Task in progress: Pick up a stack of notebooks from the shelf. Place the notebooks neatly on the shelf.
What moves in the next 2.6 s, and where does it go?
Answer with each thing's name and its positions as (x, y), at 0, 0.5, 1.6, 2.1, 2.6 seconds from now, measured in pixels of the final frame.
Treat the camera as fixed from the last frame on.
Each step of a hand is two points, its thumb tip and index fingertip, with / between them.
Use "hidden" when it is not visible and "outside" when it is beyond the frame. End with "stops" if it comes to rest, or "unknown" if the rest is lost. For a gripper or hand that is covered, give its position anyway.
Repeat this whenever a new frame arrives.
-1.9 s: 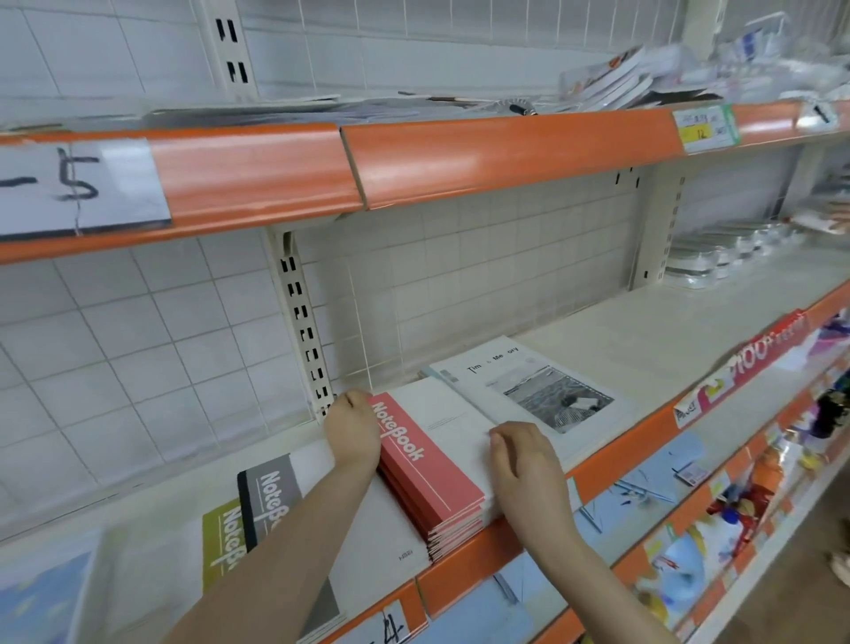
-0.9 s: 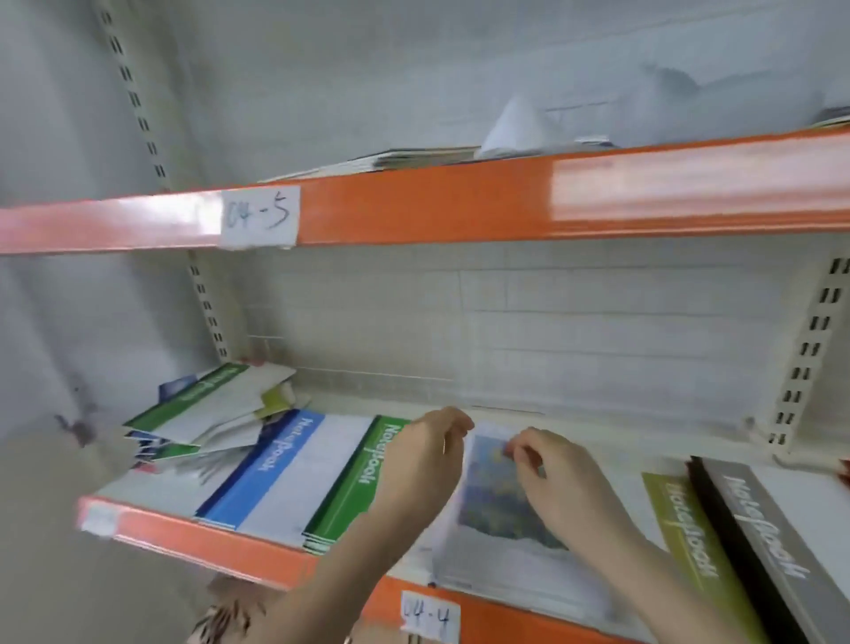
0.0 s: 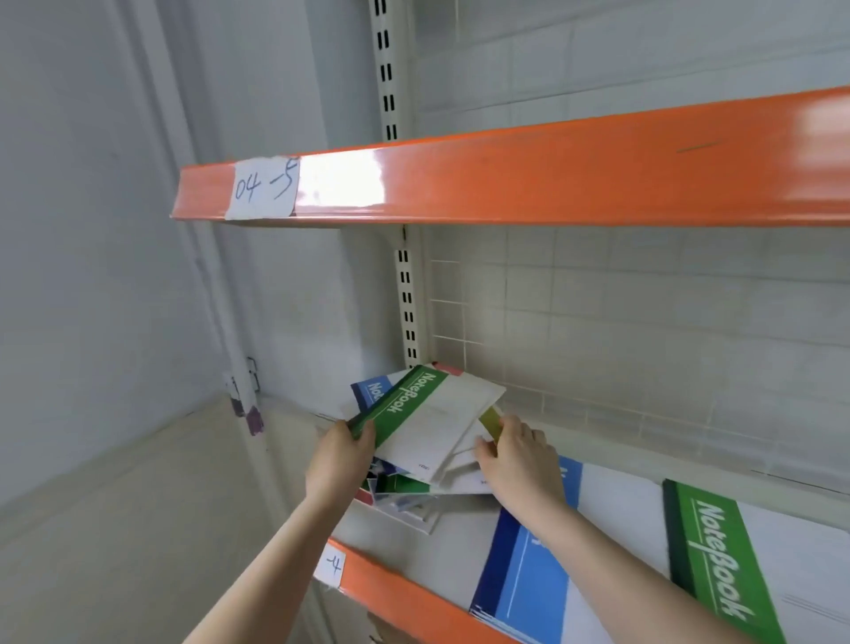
green-striped notebook: (428, 418) (437, 415) (585, 466) (790, 526) (772, 613)
blue-striped notebook: (375, 390) (385, 371) (481, 407) (607, 484) (474, 422)
pink-striped notebook: hidden (452, 368) (576, 369) (683, 392) (534, 356)
blue-striped notebook: hidden hidden (497, 533) (591, 573) (465, 518)
left hand: (365, 420)/(358, 437) (384, 401)/(372, 398) (511, 456)/(551, 474) (619, 493)/(627, 481) (478, 452)/(471, 426)
right hand: (483, 431)/(499, 427) (486, 430)/(486, 428) (653, 452)/(654, 438) outside (837, 553)/outside

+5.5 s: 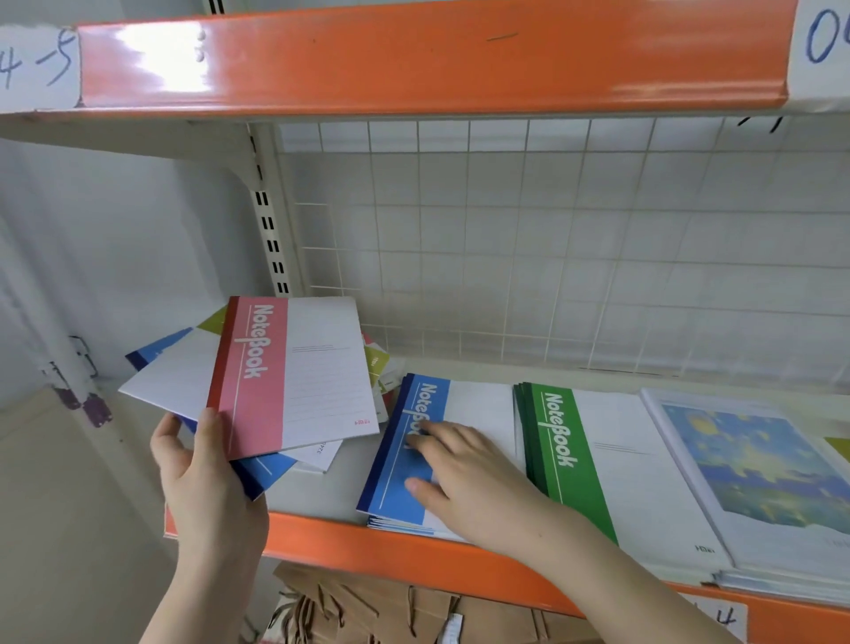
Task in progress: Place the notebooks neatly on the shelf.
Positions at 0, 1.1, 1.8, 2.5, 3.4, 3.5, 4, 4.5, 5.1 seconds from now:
pink-striped notebook: (295, 374) outside outside outside outside stops
olive-striped notebook: (179, 372) (770, 363) outside outside outside outside outside outside outside
blue-striped notebook: (259, 467) (736, 534) (834, 501) outside (808, 447) (763, 437) (657, 406) (684, 429) (676, 430)
left hand: (210, 411)/(195, 398) (728, 398)/(711, 365) outside outside outside (791, 372)/(804, 404) (661, 380)/(687, 424) (678, 388)/(704, 425) (675, 393)/(697, 431)
right hand: (407, 470)/(404, 423) outside outside outside outside outside outside outside (842, 486)/(816, 454)

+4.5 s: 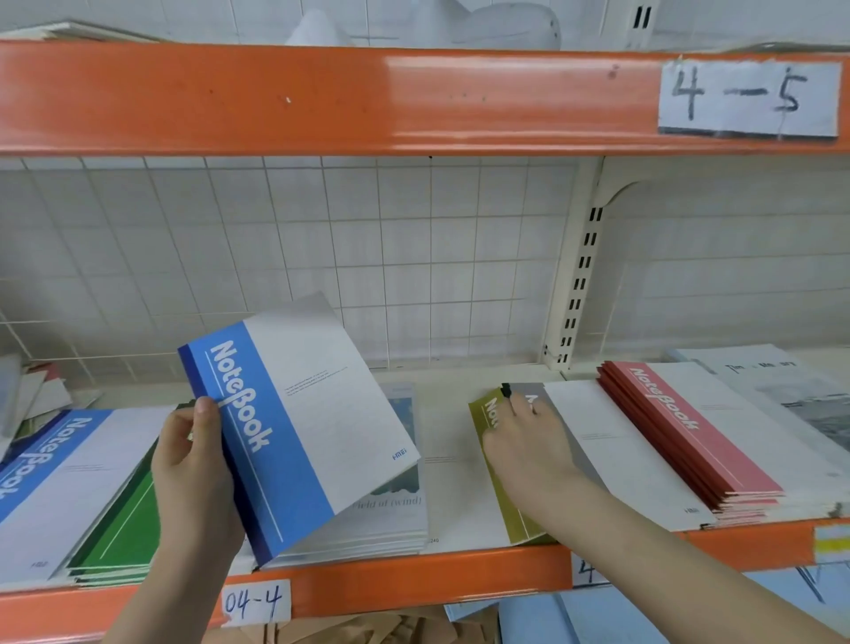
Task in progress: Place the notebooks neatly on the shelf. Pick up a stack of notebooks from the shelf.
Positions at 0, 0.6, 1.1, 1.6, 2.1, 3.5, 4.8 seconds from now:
olive-striped notebook: (478, 467) (478, 462) (447, 462) stops
blue-striped notebook: (299, 425) (282, 429) (226, 452) (61, 469) (29, 499) (33, 510) (33, 510)
translucent-covered picture notebook: hidden outside outside outside outside outside (230, 365)
green-striped notebook: hidden hidden outside outside outside outside (175, 471)
left hand: (200, 395)/(223, 426) (179, 402)/(202, 435) (121, 413)/(151, 428) outside outside outside (141, 376)/(191, 364)
right hand: (517, 460)/(502, 441) (422, 451)/(444, 423) (246, 398)/(267, 405) (127, 434)/(146, 403) (79, 449)/(105, 436) outside (276, 381)/(301, 369)

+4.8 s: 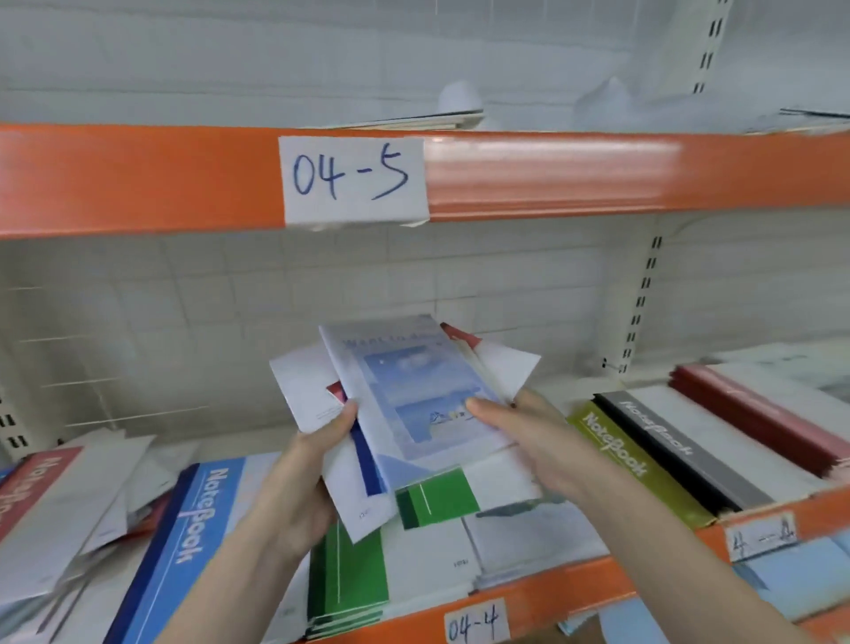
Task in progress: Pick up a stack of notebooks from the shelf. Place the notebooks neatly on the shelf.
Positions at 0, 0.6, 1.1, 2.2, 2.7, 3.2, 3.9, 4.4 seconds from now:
translucent-covered picture notebook: (414, 396) (490, 392) (533, 417) (523, 469) stops
green-striped notebook: (458, 491) (541, 462) (365, 392) (345, 420) (370, 457) (343, 563) stops
blue-striped notebook: (368, 465) (407, 420) (234, 387) (223, 415) (263, 449) (103, 468) (240, 471) (301, 471)
red-striped notebook: (461, 337) (407, 327) (366, 319) (339, 330) (339, 350) (150, 382) (251, 377) outside
olive-striped notebook: (312, 392) (376, 398) (210, 409) (170, 442) (167, 449) outside outside outside
left hand: (361, 411)/(379, 397) (459, 427)/(451, 404) (303, 420)/(299, 401) (280, 450)/(268, 416) (273, 468)/(261, 439) (86, 539)/(85, 489) (105, 523)/(115, 523) outside
right hand: (464, 405)/(464, 394) (539, 387)/(534, 379) (603, 399)/(584, 396) (596, 469)/(581, 462) (424, 436)/(427, 409) (410, 453)/(408, 443) (289, 471)/(291, 463) (320, 448)/(316, 435)

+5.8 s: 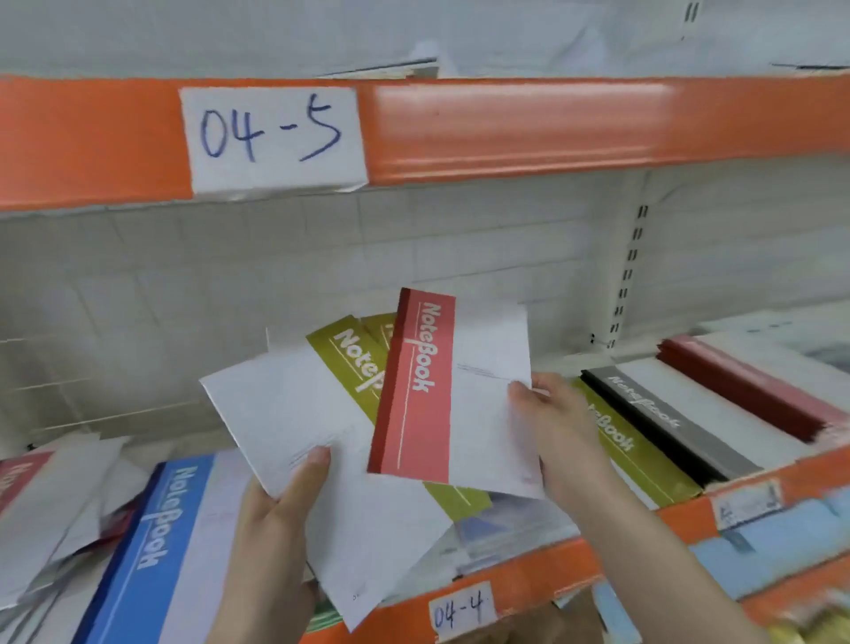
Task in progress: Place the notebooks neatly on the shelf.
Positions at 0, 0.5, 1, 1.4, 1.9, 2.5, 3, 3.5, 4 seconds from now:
red-striped notebook: (454, 392) (705, 383) (781, 358) (750, 382) (777, 379) stops
olive-striped notebook: (332, 458) (531, 409) (684, 371) (672, 383) (736, 403) (672, 420) (660, 496) hidden hidden
olive-striped notebook: (380, 332) (560, 323) (702, 315) (689, 322) (611, 352) (514, 388) (635, 419) (613, 442) (620, 437)
right hand: (516, 385)/(505, 386) (766, 395)/(741, 366) (839, 351)/(820, 356) (812, 361)/(800, 362) (714, 389)/(694, 376) (660, 380)/(647, 375) (672, 375)/(644, 379) (631, 469)/(596, 419) (720, 500)/(665, 418)

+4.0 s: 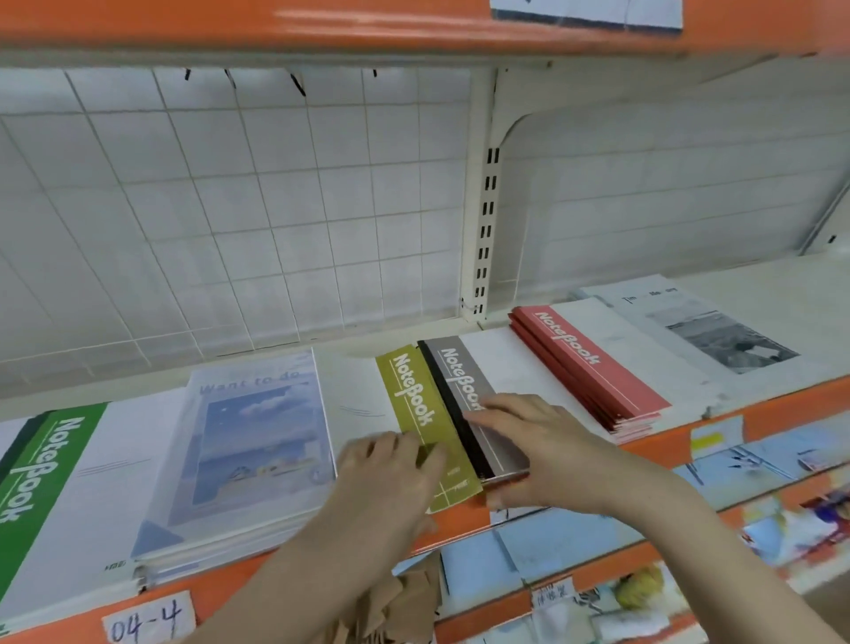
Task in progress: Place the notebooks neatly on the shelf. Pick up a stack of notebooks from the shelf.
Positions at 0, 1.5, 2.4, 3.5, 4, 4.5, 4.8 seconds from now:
left hand: (440, 509)/(446, 432) (391, 500)/(407, 426) (52, 495)/(61, 463) outside outside outside outside
right hand: (480, 499)/(456, 403) (431, 396)/(415, 375) (244, 457)/(226, 429) outside outside outside outside

